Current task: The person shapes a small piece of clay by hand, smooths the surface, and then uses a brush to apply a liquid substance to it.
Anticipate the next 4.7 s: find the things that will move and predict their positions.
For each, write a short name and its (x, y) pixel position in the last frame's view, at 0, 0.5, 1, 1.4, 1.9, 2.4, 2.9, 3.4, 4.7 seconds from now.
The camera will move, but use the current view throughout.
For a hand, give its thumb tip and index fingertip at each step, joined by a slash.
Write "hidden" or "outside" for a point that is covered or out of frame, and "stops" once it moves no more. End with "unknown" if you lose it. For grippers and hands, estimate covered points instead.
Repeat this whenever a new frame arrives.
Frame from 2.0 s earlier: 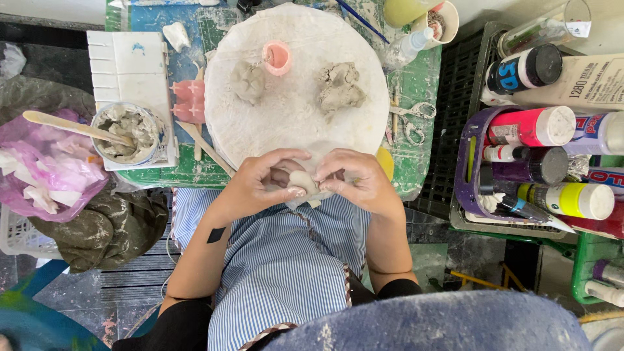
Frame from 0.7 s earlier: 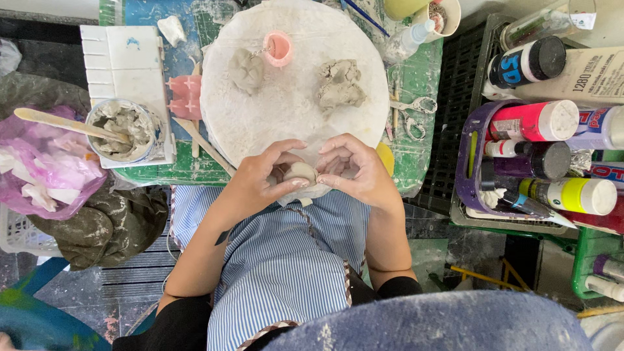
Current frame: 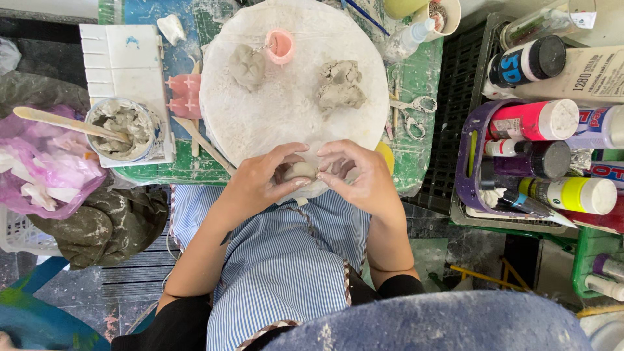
left hand: (304, 184)/(303, 145) (290, 178)/(292, 152) (283, 166)/(286, 144) (297, 174)/(305, 153) (310, 189)/(317, 174) (290, 165)/(298, 146) (295, 182)/(306, 164) (296, 189)/(308, 172) (306, 190)/(318, 178)
right hand: (323, 177)/(322, 153) (349, 101)/(353, 96) (340, 97)/(352, 95) (308, 181)/(305, 145) (328, 135)/(329, 121) (349, 87)/(352, 78) (307, 196)/(294, 156) (313, 191)/(297, 165) (326, 198)/(317, 150)

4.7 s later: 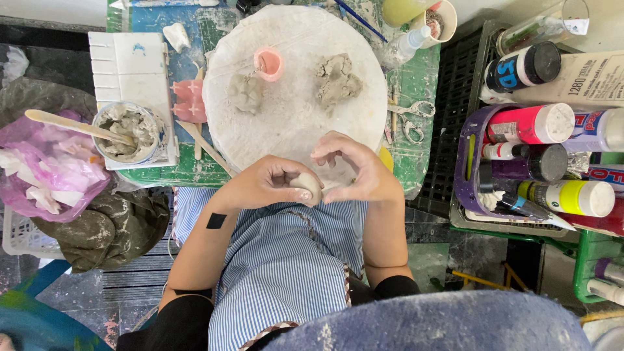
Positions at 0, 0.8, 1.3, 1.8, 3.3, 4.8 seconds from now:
left hand: (306, 196)/(317, 184) (299, 172)/(307, 154) (296, 167)/(293, 155) (295, 166)/(299, 147) (280, 157)/(287, 138) (271, 159)/(282, 131)
right hand: (325, 204)/(316, 157) (340, 173)/(338, 162) (319, 179)/(331, 155) (312, 176)/(322, 148) (299, 160)/(291, 143) (310, 161)/(308, 133)

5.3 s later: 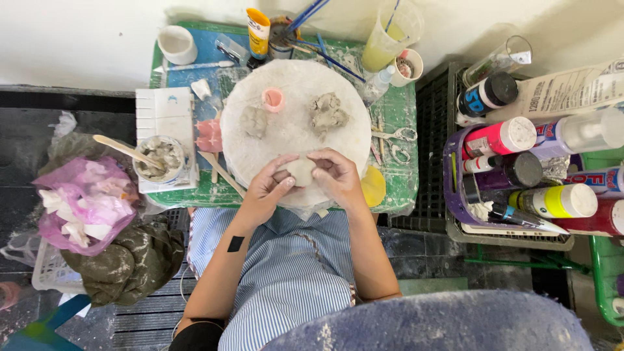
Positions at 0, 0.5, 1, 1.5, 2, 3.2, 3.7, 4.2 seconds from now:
left hand: (291, 180)/(295, 158) (292, 178)/(304, 165) (280, 166)/(291, 145) (281, 167)/(286, 142) (286, 172)/(287, 147) (284, 181)/(293, 165) stops
right hand: (316, 172)/(313, 159) (317, 182)/(315, 170) (343, 131)/(347, 111) (323, 156)/(325, 138) (306, 176)/(311, 158) (313, 179)/(306, 165) (310, 171)/(304, 159) (309, 175)/(303, 162)

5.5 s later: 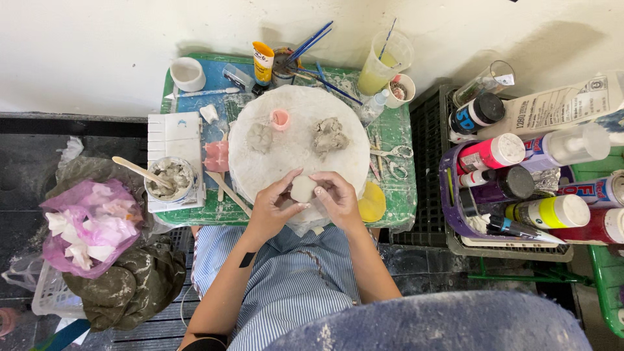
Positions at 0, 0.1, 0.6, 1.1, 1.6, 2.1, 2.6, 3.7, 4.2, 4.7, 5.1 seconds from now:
left hand: (306, 208)/(299, 169) (306, 207)/(299, 168) (303, 205)/(291, 169) (281, 196)/(289, 169) (279, 193)/(293, 167) (283, 195)/(296, 167) (298, 205)/(300, 172) (310, 213)/(302, 179) (311, 210)/(302, 179) (309, 204)/(302, 181) (306, 204)/(303, 182)
right hand: (318, 190)/(313, 176) (317, 189)/(312, 176) (331, 179)/(328, 172) (340, 153)/(345, 136) (297, 187)/(294, 174) (301, 190)/(304, 175) (304, 195)/(307, 183) (321, 202)/(311, 191) (322, 202)/(314, 195) (312, 204)/(316, 191) (312, 203)/(315, 193)

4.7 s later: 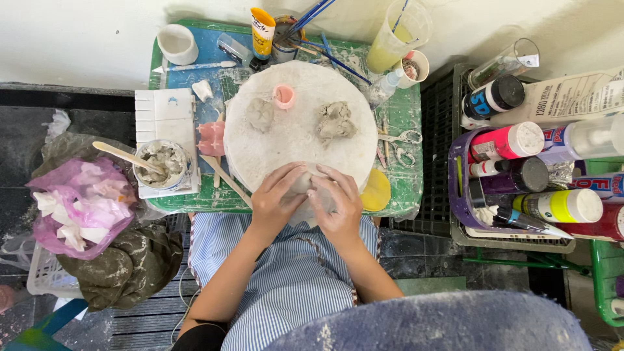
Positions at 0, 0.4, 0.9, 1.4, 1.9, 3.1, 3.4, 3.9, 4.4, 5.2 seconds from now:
blue paintbrush with orange bristles: hidden hidden hidden hidden (472, 34) (362, 134) (359, 135) (363, 136) (360, 143) (353, 161)
left hand: (308, 191)/(301, 167) (305, 190)/(302, 168) (312, 197)/(304, 169) (294, 180)/(285, 139) (302, 186)/(285, 146) (311, 200)/(312, 161) (312, 202)/(313, 163) (306, 200)/(311, 163) (298, 197)/(307, 162) (268, 163)/(298, 141)
right hand: (311, 191)/(315, 178) (311, 190)/(315, 180) (320, 184)/(320, 171) (429, 32)/(420, 29) (511, 33)/(496, 30) (401, 103)/(388, 103) (398, 105)/(385, 105) (407, 112)/(393, 108) (405, 121)/(392, 117) (403, 155)/(393, 147)

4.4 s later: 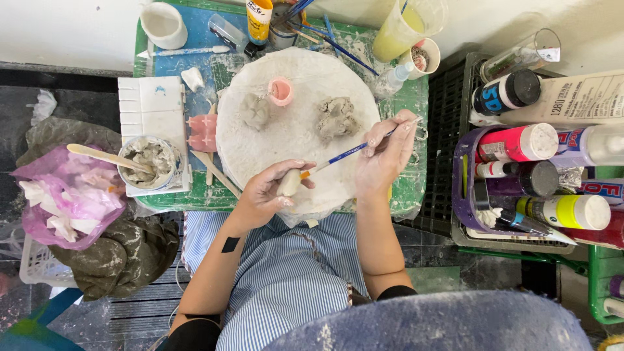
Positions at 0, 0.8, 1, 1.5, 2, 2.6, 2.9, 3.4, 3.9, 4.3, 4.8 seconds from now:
blue paintbrush with orange bristles: (361, 147) (353, 170) (349, 171) (348, 169) (347, 176) (364, 169) (365, 106) (448, 30) (432, 36) stops
left hand: (293, 203)/(303, 163) (260, 168)/(293, 140) (269, 164)/(297, 143) (269, 167)/(293, 142) (273, 170)/(289, 143) (270, 169)/(285, 143) (279, 172)/(278, 136) (281, 170)/(271, 131) (294, 180)/(284, 140) (305, 199)/(299, 159) (310, 207)/(300, 165)
right hand: (411, 123)/(397, 118) (407, 162)/(396, 153) (403, 169)/(392, 160) (405, 171)/(393, 160) (401, 184)/(390, 173) (422, 173)/(409, 161) (358, 174)/(352, 164) (476, 44)/(474, 30) (330, 161)/(335, 134) (311, 186)/(313, 166) (316, 190)/(323, 177)

